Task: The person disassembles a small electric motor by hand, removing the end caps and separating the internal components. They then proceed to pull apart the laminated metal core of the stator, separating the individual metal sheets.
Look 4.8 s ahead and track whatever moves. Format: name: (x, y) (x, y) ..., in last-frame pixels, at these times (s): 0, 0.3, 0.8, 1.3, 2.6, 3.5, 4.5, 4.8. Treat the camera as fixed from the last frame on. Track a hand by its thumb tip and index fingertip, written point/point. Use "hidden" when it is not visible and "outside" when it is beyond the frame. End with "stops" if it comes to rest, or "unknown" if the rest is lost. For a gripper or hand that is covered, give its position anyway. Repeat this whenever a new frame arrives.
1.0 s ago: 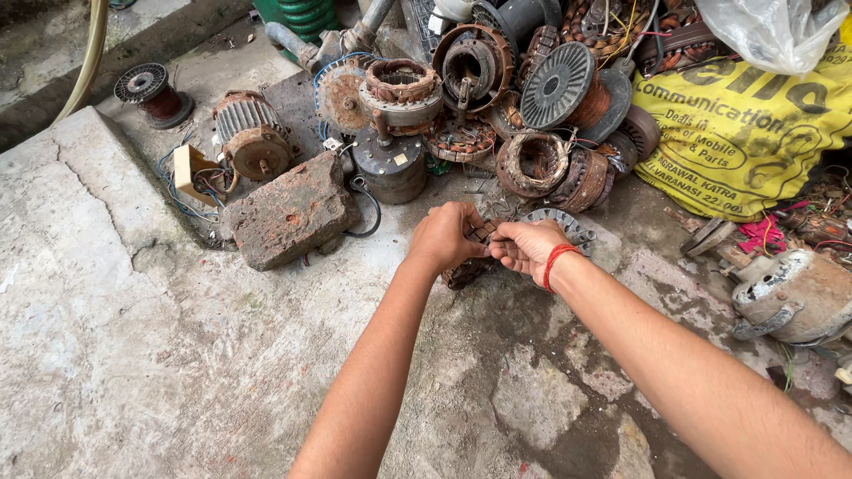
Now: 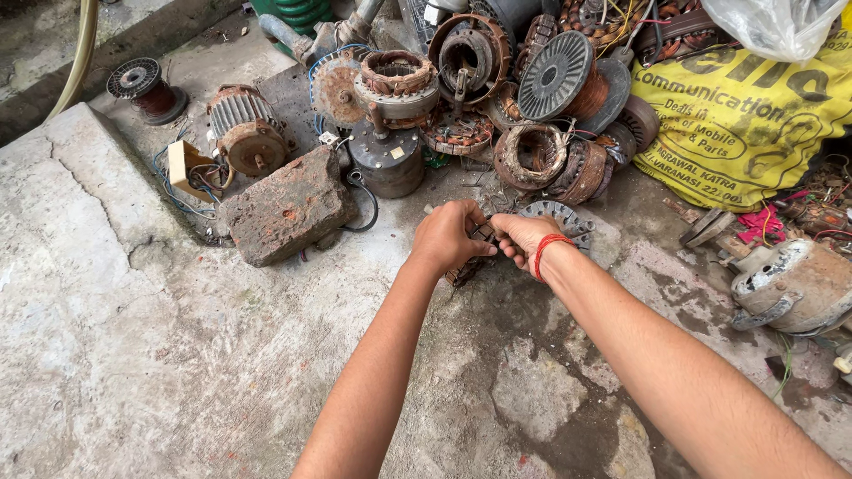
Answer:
left hand: (492, 257)/(477, 228) (469, 253)/(454, 227) (487, 254)/(471, 228) (495, 256)/(480, 229) (489, 253)/(464, 215) (470, 263)/(464, 232) (480, 252)/(474, 228) (478, 256)/(474, 228)
right hand: (494, 227)/(502, 236) (502, 254)/(507, 258) (493, 227)/(496, 234) (498, 229)/(501, 234) (493, 236)/(481, 205) (481, 263)/(486, 239) (488, 256)/(489, 229) (490, 255)/(490, 227)

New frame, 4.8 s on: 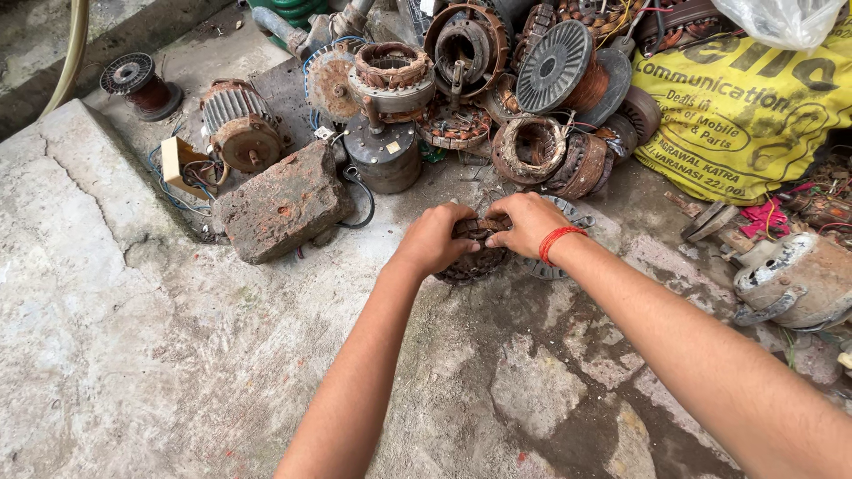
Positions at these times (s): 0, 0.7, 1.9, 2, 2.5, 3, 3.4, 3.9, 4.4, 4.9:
left hand: (477, 248)/(472, 219) (465, 250)/(453, 227) (457, 254)/(447, 233) (464, 253)/(454, 230) (472, 246)/(461, 225) (470, 248)/(461, 226) (471, 243)/(460, 223) (476, 242)/(470, 219) (490, 238)/(470, 220) (478, 246)/(469, 221)
right hand: (489, 247)/(489, 219) (478, 249)/(478, 224) (470, 251)/(473, 222) (476, 250)/(477, 219) (481, 248)/(482, 220) (483, 247)/(482, 220) (482, 246)/(480, 219) (489, 245)/(483, 217) (497, 240)/(483, 216) (490, 244)/(485, 216)

